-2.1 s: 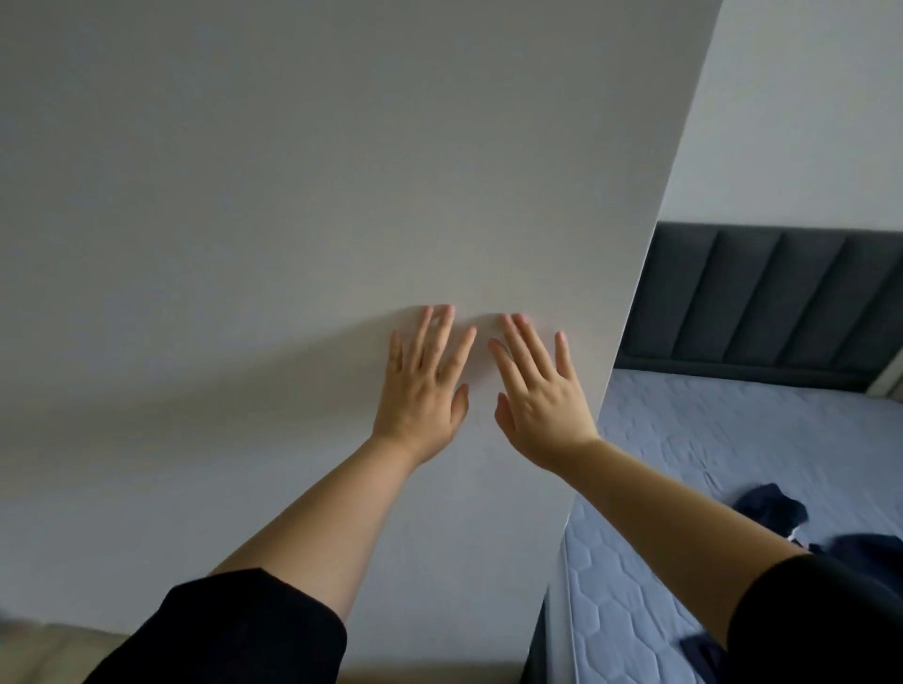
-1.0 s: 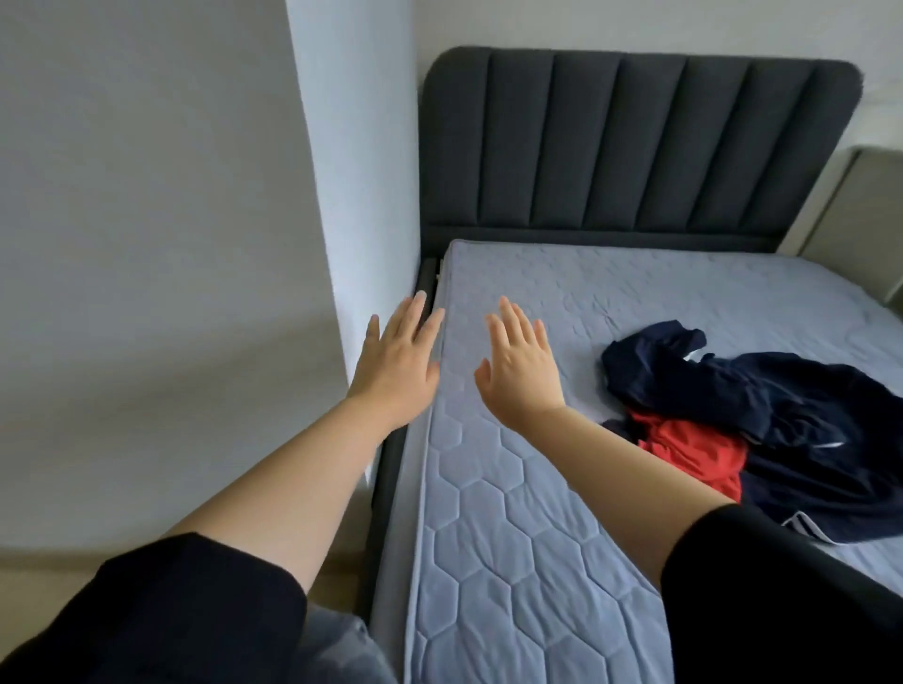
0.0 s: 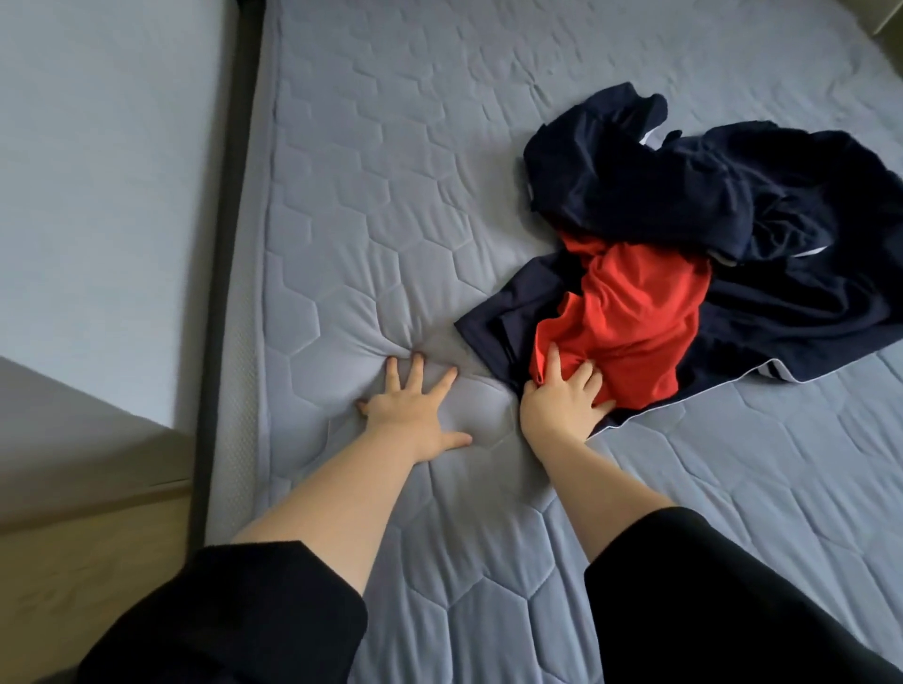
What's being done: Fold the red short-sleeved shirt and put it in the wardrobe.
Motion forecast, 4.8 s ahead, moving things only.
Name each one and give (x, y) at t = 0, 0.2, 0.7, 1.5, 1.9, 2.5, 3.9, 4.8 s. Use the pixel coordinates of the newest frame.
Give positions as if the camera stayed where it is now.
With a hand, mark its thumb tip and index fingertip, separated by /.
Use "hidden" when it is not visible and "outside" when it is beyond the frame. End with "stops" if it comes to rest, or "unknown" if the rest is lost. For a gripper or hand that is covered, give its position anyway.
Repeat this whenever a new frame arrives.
red short-sleeved polo shirt: (628, 317) (633, 322) (585, 329) hidden hidden hidden hidden hidden
left hand: (474, 434)/(454, 362) (447, 442)/(445, 372) (335, 417)/(311, 337) unknown
right hand: (531, 382)/(555, 346) (547, 382)/(552, 354) (471, 307)/(451, 306) unknown

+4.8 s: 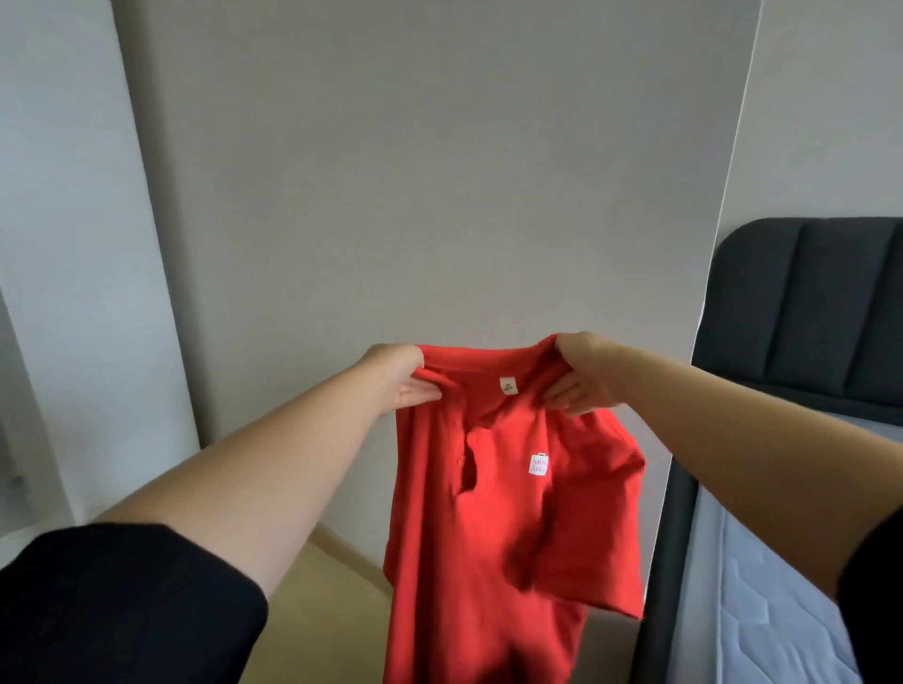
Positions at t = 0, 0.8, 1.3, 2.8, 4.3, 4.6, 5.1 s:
red short-sleeved polo shirt: (497, 522) (760, 413) outside outside outside outside outside
left hand: (411, 374)/(427, 368) (698, 207)/(695, 145) outside (670, 599)/(678, 609) (639, 651)/(623, 651) outside outside
right hand: (555, 348)/(543, 374) outside outside outside outside outside outside

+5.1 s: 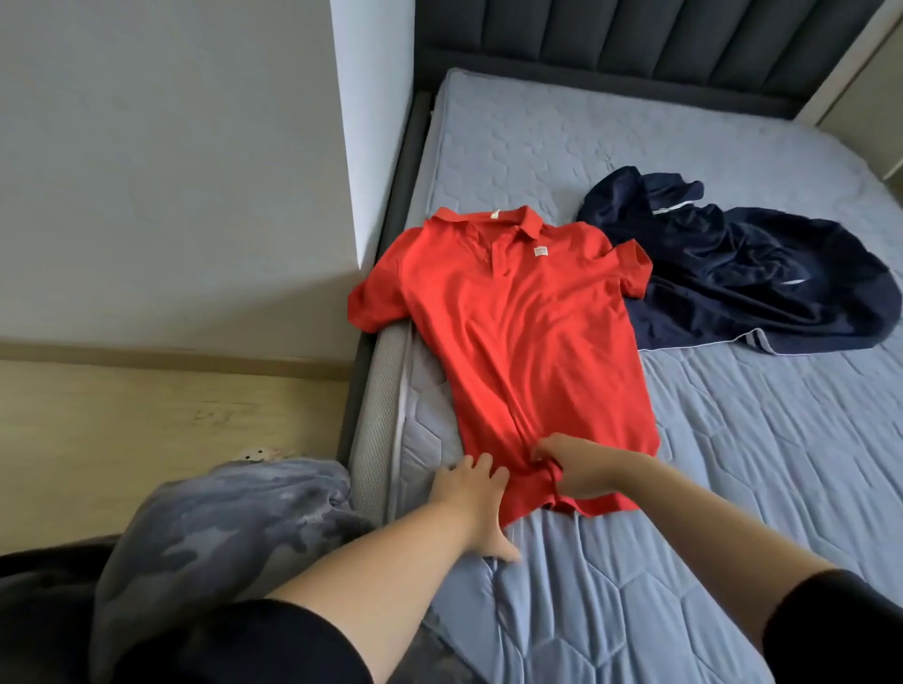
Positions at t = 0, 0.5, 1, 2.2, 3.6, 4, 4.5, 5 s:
red short-sleeved polo shirt: (525, 346) (523, 326) (522, 336) (524, 353) (524, 358) stops
left hand: (515, 544)/(497, 473) (432, 405)/(450, 392) (435, 423)/(446, 439) (445, 471)/(428, 480) (414, 464)/(425, 455) (487, 503)/(496, 458) (451, 493)/(482, 480) (447, 502)/(450, 500)
right hand: (555, 484)/(528, 458) (586, 440)/(588, 429) (679, 414)/(661, 391) (511, 478)/(507, 450) (688, 458)/(680, 441) (663, 472)/(663, 458) (700, 444)/(690, 449) (720, 523)/(721, 515)

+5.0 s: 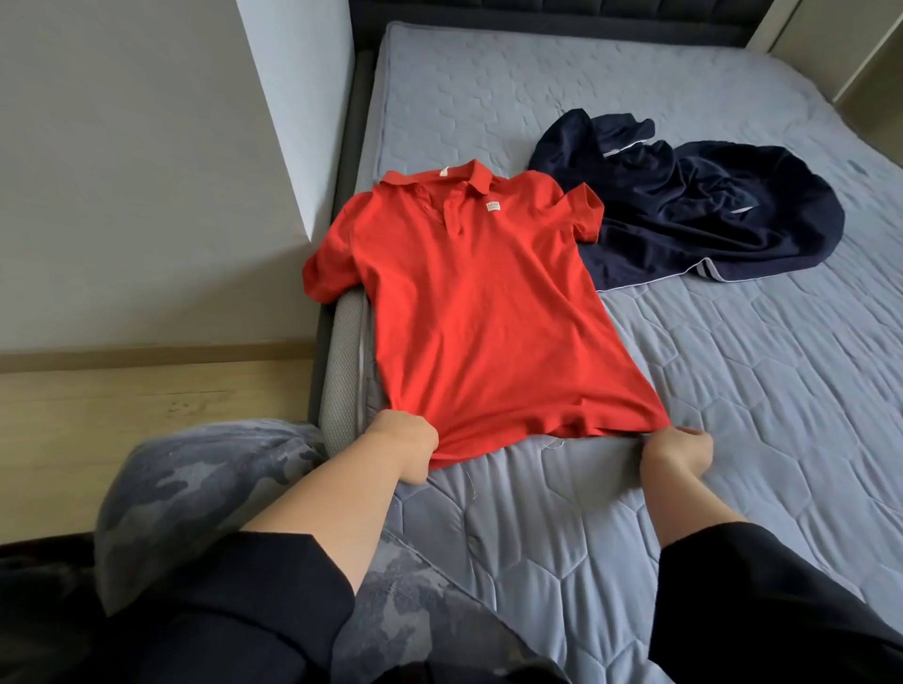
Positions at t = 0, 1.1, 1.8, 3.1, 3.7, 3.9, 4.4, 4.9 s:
left hand: (412, 453)/(416, 451) (397, 452)/(376, 449) (383, 408)/(366, 422) (382, 332)/(364, 333) (346, 271)/(357, 283) (338, 255)/(352, 270) (304, 266)/(307, 266) (404, 281)/(423, 271)
right hand: (671, 441)/(673, 435) (621, 424)/(629, 432) (651, 418)/(649, 422) (464, 330)/(485, 307) (419, 290)/(438, 264) (402, 294)/(424, 268) (399, 303)/(422, 275) (459, 270)/(447, 274)

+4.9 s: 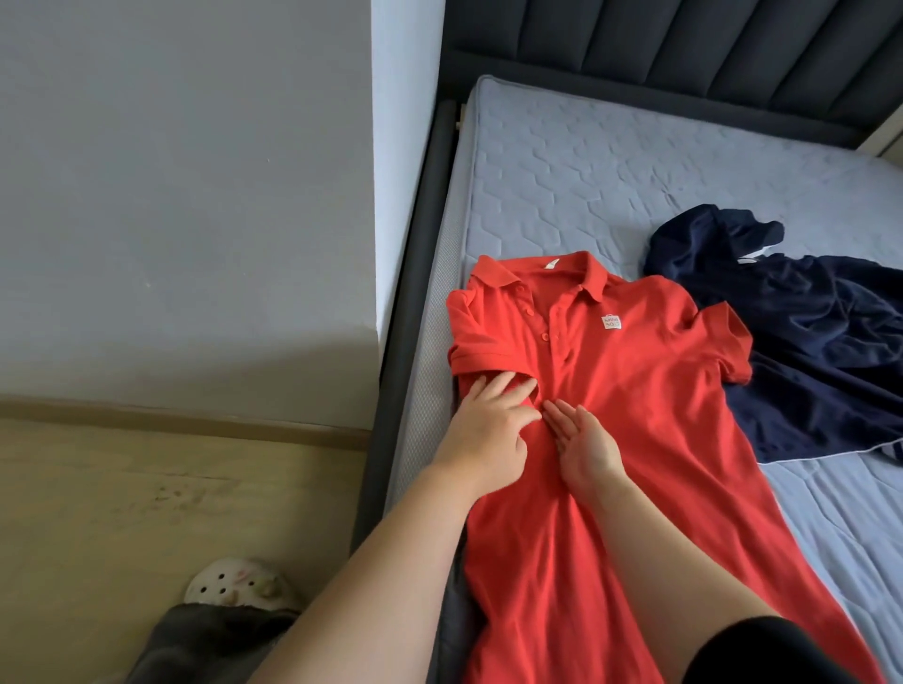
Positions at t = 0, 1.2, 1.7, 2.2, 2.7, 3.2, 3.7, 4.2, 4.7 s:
red short-sleeved polo shirt: (614, 465) (589, 458) (583, 461) (588, 464) (576, 452) (580, 451) (593, 463) (602, 466) (628, 504)
left hand: (509, 429)/(533, 414) (520, 396)/(499, 365) (440, 416)/(449, 412) (480, 391)/(476, 384) (495, 387)/(469, 397) (498, 400)/(475, 403) (445, 428)/(458, 416) (477, 462)/(487, 417) (451, 505)/(458, 502)
right hand: (574, 409)/(550, 403) (563, 383)/(555, 382) (582, 358)/(558, 344) (541, 376)/(545, 372) (488, 304)/(511, 320) (521, 310)/(530, 340) (551, 396)/(568, 404) (543, 429)/(542, 389) (541, 537)/(536, 480)

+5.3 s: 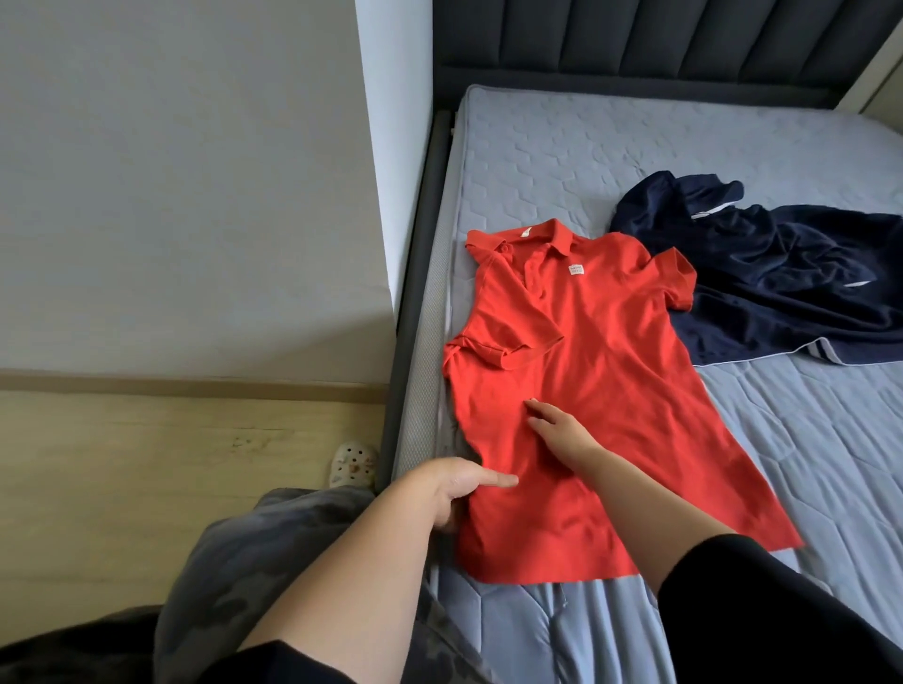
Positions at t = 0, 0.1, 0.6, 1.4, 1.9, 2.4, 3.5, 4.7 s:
red short-sleeved polo shirt: (586, 395) (587, 398) (589, 394) (569, 388) (573, 395) (576, 389) (565, 371) (547, 366)
left hand: (517, 493)/(510, 506) (498, 536)/(478, 537) (493, 416)/(478, 380) (562, 368)/(551, 324) (560, 367)/(551, 328) (559, 367)/(550, 328) (581, 267)/(576, 280) (489, 286)/(471, 255)
right hand: (527, 422)/(522, 402) (527, 422)/(522, 403) (532, 428)/(536, 398) (584, 359)/(593, 366) (651, 301)/(662, 309) (677, 282)/(678, 270) (624, 345)/(627, 319) (646, 318)/(626, 332)

